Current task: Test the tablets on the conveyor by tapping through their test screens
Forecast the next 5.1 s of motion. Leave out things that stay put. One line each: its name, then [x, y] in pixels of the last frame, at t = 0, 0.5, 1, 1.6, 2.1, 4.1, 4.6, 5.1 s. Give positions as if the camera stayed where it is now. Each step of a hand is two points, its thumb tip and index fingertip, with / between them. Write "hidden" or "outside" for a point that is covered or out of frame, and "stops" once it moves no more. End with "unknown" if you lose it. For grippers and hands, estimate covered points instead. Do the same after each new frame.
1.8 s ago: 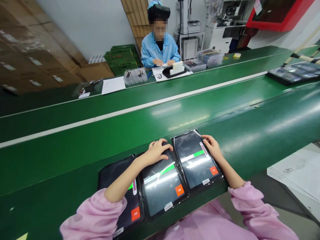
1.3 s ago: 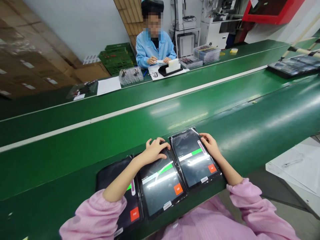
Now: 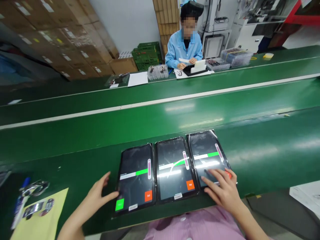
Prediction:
left hand: [124, 183]/[119, 167] [113, 208]/[118, 193] [114, 210]/[118, 194] [92, 200]/[113, 183] [99, 182]/[113, 174] unknown
right hand: [211, 178]/[206, 172] [194, 195]/[195, 184] [172, 194]/[170, 184] [176, 192]/[173, 186] [168, 208]/[166, 201] [211, 135]/[210, 133] [211, 135]/[211, 134] [213, 135]/[213, 135]

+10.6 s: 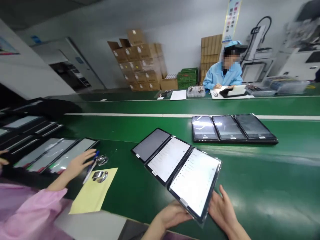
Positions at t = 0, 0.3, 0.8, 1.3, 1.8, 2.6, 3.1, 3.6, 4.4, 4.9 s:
black tray of three tablets: [169, 160] [179, 168] [203, 179] stops
left hand: [190, 214]/[195, 206] [183, 227]/[193, 224] [164, 179]/[159, 168] [182, 188]/[180, 178] [185, 190]/[185, 177] [166, 179]/[156, 168] [173, 179]/[166, 167] [171, 175]/[167, 161] [189, 180]/[191, 170] [179, 154]/[182, 146]
right hand: [219, 185]/[202, 190] [246, 197]/[220, 199] [277, 202]/[279, 181] [231, 206]/[227, 190] [258, 205]/[247, 191] [199, 205]/[198, 185] [246, 211]/[243, 189] [242, 204]/[240, 183] [248, 204]/[245, 185] [237, 192]/[237, 181]

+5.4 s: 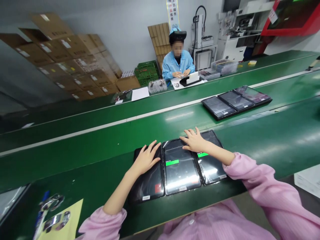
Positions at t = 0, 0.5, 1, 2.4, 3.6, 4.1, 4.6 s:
left hand: [158, 157]/[160, 145] [159, 160]/[163, 149] [147, 153]/[150, 151] [160, 134]/[154, 148] [187, 138]/[187, 134] [173, 140]/[174, 137] [148, 151]/[152, 144]
right hand: [184, 148]/[182, 138] [191, 144]/[192, 139] [205, 140]/[204, 136] [222, 123]/[214, 126] [218, 122]/[209, 131] [208, 132]/[208, 133] [213, 135]/[212, 133]

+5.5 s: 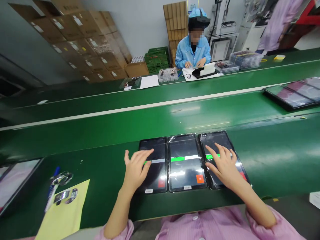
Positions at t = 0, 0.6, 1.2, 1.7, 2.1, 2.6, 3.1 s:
left hand: [149, 159]/[154, 150] [121, 173]/[127, 166] [124, 173]/[132, 172] [146, 157]/[144, 151] [166, 145]/[163, 139] stops
right hand: [205, 159]/[204, 146] [195, 169]/[195, 158] [232, 163]/[230, 154] [231, 138]/[228, 137] [230, 140]/[230, 140] [231, 141]/[232, 143] [230, 140]/[230, 139]

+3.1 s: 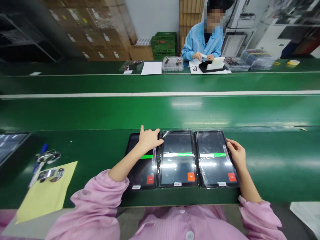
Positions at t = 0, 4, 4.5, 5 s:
black tray of three tablets: [178, 159] [179, 153] stops
left hand: [161, 139]/[157, 133] [132, 136]/[132, 134] [129, 136]/[132, 135] [129, 136]/[131, 135]

